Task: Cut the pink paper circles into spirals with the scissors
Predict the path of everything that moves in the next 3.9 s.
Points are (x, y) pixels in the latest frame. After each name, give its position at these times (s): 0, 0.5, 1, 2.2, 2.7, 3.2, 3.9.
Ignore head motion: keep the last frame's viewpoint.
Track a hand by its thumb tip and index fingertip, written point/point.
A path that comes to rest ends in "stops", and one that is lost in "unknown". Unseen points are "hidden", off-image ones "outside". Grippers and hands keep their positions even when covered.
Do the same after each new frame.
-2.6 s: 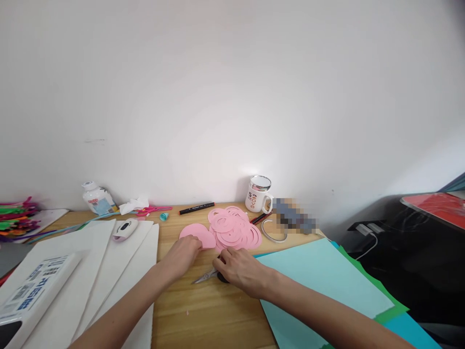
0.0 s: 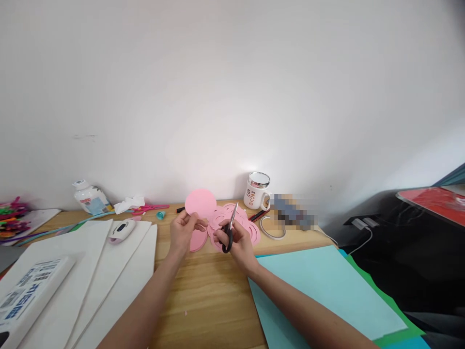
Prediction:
black-handled scissors: (230, 228) (230, 236) (234, 236) (220, 249) (215, 252) stops
pink paper circle: (201, 205) (197, 214) (211, 223) (190, 223) (184, 223) (194, 229) (193, 231)
left hand: (199, 217)/(199, 217) (197, 224)/(196, 223) (210, 235)/(210, 236) (197, 230)/(199, 246) (196, 230)/(197, 249) (207, 236)/(201, 257) (209, 237)/(206, 253)
right hand: (216, 236)/(220, 230) (216, 247)/(222, 235) (219, 242)/(225, 230) (208, 267)/(210, 244) (208, 264)/(206, 249) (208, 265)/(205, 256) (207, 265)/(207, 254)

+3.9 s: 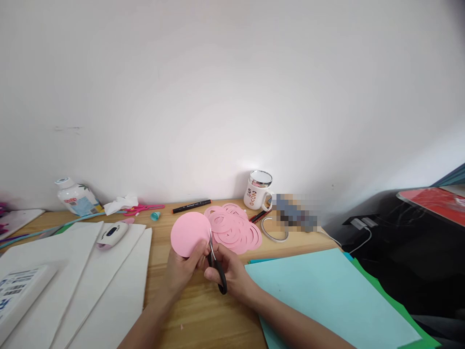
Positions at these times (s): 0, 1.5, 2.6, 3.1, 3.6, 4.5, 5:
right hand: (206, 274)/(206, 261) (205, 273)/(206, 262) (206, 266)/(209, 260) (210, 267)/(215, 256) (211, 261)/(212, 255) stops

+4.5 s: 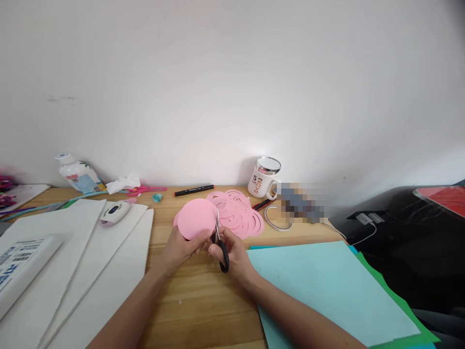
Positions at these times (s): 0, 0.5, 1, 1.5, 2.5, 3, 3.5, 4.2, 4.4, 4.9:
pink paper circle: (197, 220) (197, 217) (196, 219) (196, 218) (198, 215) (198, 212) (198, 217) (198, 213) (200, 209) (199, 218)
left hand: (212, 232)/(200, 244) (209, 231)/(198, 244) (209, 228)/(198, 244) (209, 230)/(198, 240) (207, 229)/(198, 242) (206, 224)/(197, 241) (209, 230)/(197, 244) (206, 228)/(193, 242) (203, 223)/(195, 236) (209, 230)/(196, 243)

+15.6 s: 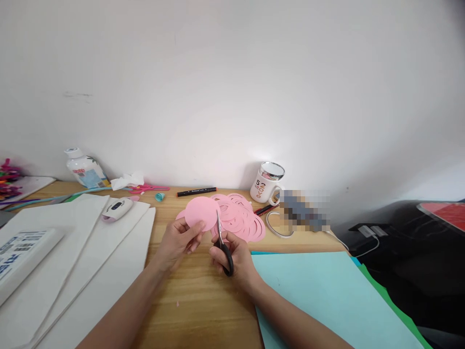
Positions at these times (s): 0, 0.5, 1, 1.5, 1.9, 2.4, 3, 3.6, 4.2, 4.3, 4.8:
left hand: (206, 223)/(198, 235) (210, 230)/(197, 241) (208, 228)/(196, 238) (208, 224)/(202, 233) (210, 227)/(202, 236) (208, 224)/(201, 234) (212, 230)/(197, 245) stops
right hand: (209, 249)/(215, 245) (209, 250)/(215, 241) (211, 248)/(216, 243) (207, 250)/(214, 246) (209, 249)/(215, 238) stops

